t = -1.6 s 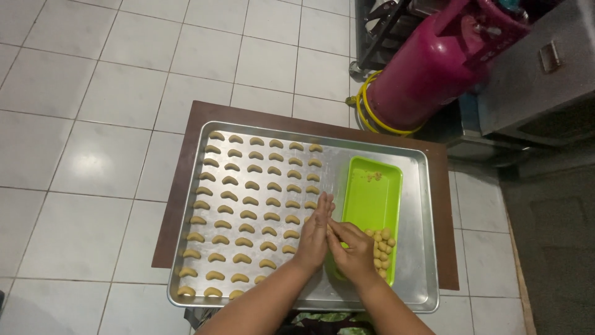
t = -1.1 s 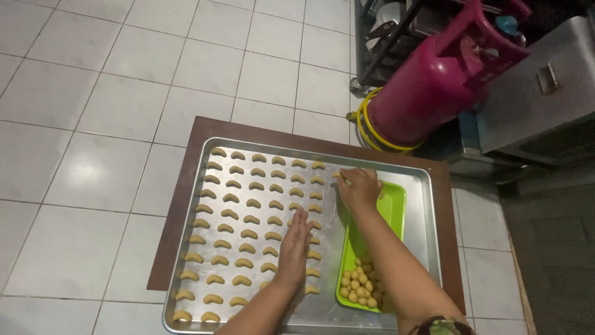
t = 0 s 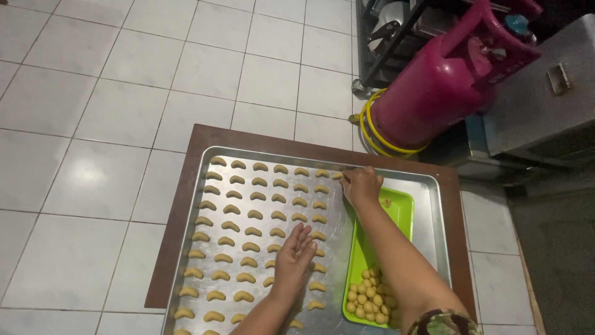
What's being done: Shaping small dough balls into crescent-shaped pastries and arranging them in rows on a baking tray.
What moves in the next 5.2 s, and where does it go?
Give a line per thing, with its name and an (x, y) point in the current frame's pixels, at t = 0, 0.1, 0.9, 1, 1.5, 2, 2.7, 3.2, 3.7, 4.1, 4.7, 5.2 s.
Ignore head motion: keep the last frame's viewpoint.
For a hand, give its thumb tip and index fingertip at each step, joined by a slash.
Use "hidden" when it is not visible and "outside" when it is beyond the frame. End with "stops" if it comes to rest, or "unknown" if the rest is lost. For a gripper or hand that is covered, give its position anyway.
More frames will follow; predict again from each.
left hand: (314, 245)/(300, 224) (315, 246)/(300, 224) (337, 269)/(327, 250) (339, 270)/(328, 252) (317, 275)/(355, 264) (290, 274)/(353, 277) (301, 293)/(366, 275) (300, 285)/(351, 271) (289, 286)/(358, 274) (291, 290)/(337, 266) (289, 281)/(341, 262) (298, 300)/(333, 269)
right hand: (341, 180)/(344, 173) (340, 181)/(345, 173) (371, 281)/(371, 283) (365, 270)/(368, 262) outside/(334, 264) outside/(352, 280) (329, 326)/(364, 263) outside/(325, 287) (328, 334)/(334, 271) outside/(369, 262) outside/(341, 293) (325, 294)/(371, 254)

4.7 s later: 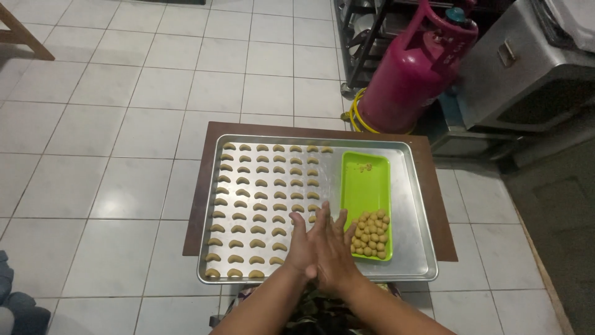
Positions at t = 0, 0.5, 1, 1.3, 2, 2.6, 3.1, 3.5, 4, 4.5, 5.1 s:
small dough piece: hidden hidden hidden hidden (328, 227) (329, 210) (328, 164) stops
left hand: (289, 214)/(329, 201) (294, 219)/(324, 209) (293, 215)/(336, 205) (293, 210)/(330, 194) (301, 203)/(325, 201) (318, 190)/(318, 183) (308, 188)/(309, 188) (311, 190)/(313, 190) (313, 190)/(313, 191) (322, 202)/(323, 202) (315, 206)/(344, 212)
right hand: (310, 271)/(324, 208) (314, 216)/(347, 185) (299, 257)/(324, 207) (312, 231)/(337, 192) (329, 237)/(326, 223) (328, 218)/(326, 211) (332, 168)/(332, 169) (332, 170)/(332, 167) (349, 176)/(350, 174) (370, 221)/(367, 226) (321, 246)/(318, 235)

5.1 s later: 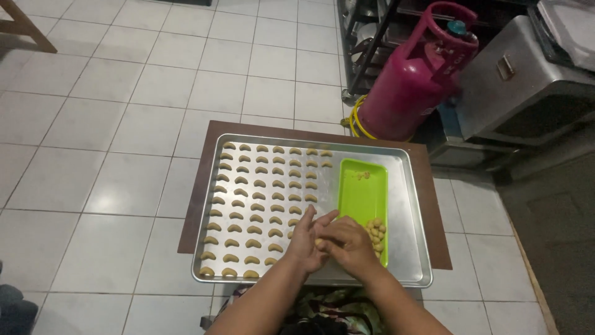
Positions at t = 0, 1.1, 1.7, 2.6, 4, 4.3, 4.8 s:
small dough piece: (319, 243) hidden hidden hidden hidden hidden (320, 229)
left hand: (312, 205)/(341, 213) (295, 218)/(338, 212) (287, 221)/(340, 216) (286, 220)/(329, 215) (287, 222)/(333, 211) (285, 215)/(339, 210) (294, 204)/(322, 202)
right hand: (317, 245)/(315, 234) (294, 260)/(321, 208) (308, 254)/(333, 201) (293, 292)/(312, 228) (317, 243)/(339, 198) (308, 242)/(329, 196) (321, 235)/(320, 222)

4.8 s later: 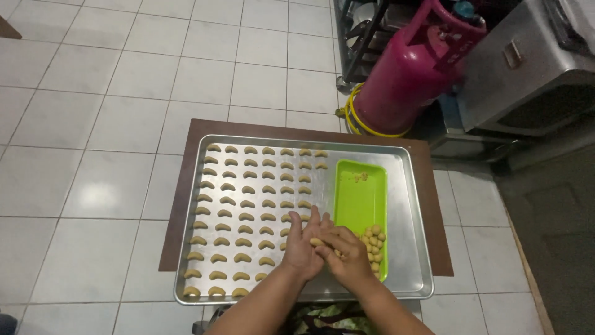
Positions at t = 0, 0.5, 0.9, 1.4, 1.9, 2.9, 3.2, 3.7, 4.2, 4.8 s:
green plastic tray: (360, 219) (360, 219) (360, 219) (360, 219) (360, 219) (374, 223) (384, 219) (389, 218) stops
small dough piece: (316, 242) (321, 202) (323, 180) stops
left hand: (287, 213)/(317, 206) (325, 205)/(321, 195) (300, 191)/(298, 187) (301, 191)/(299, 189) (316, 197)/(314, 197) (342, 247)/(345, 249) (353, 248)/(364, 251) (333, 221)/(342, 225) (267, 215)/(312, 216) (286, 235)/(323, 224)
right hand: (317, 248)/(316, 234) (327, 234)/(321, 237) (324, 186)/(325, 182) (322, 184)/(326, 189) (353, 236)/(355, 231) (388, 258)/(381, 238) (389, 224)/(382, 224) (333, 257)/(331, 251) (333, 219)/(332, 215) (295, 310)/(309, 240)

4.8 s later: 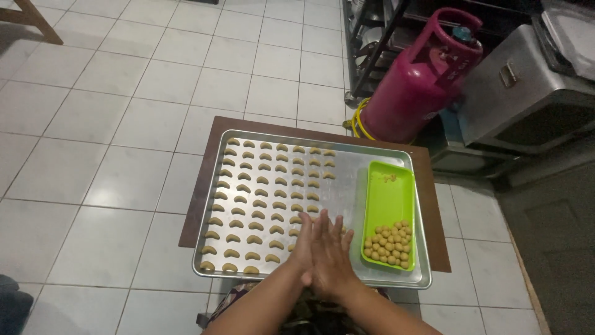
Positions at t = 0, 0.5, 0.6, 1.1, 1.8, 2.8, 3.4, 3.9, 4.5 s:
small dough piece: hidden hidden hidden hidden hidden (329, 218) (333, 193) (330, 188) (331, 186)
left hand: (296, 217)/(329, 213) (308, 212)/(356, 220) (304, 275)/(308, 212) (303, 210)/(349, 210) (306, 204)/(344, 194) (315, 191)/(324, 191) (300, 183)/(302, 182) (293, 188)/(297, 186) (300, 184)/(301, 185)
right hand: (303, 277)/(318, 219) (323, 240)/(345, 191) (322, 244)/(343, 195) (324, 220)/(357, 186) (315, 231)/(344, 194) (329, 228)/(325, 219) (333, 197)/(335, 195) (329, 195)/(330, 189) (340, 217)/(339, 213)

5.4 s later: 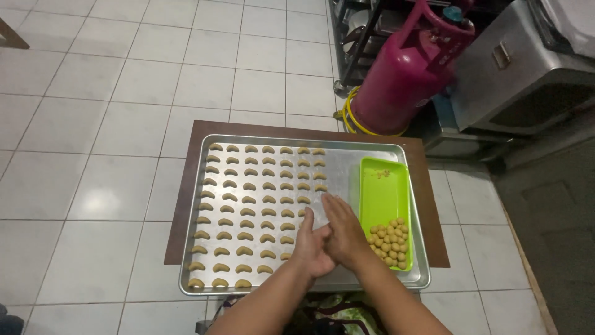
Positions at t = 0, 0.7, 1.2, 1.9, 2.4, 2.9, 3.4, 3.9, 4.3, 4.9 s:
small dough piece: hidden hidden hidden hidden hidden hidden hidden (319, 247) (322, 230) (324, 211)
left hand: (307, 205)/(347, 215) (303, 238)/(340, 220) (295, 216)/(337, 211) (292, 216)/(342, 207) (294, 218)/(332, 204) (290, 220)/(331, 214) (290, 218)/(331, 207) (283, 216)/(323, 213) (316, 214)/(318, 204) (283, 193)/(287, 191)
right hand: (321, 235)/(320, 201) (313, 249)/(340, 199) (312, 268)/(334, 210) (310, 252)/(338, 202) (327, 243)/(351, 194) (321, 253)/(342, 200) (307, 272)/(327, 212) (317, 261)/(320, 238) (320, 257)/(317, 246) (325, 211)/(325, 206)

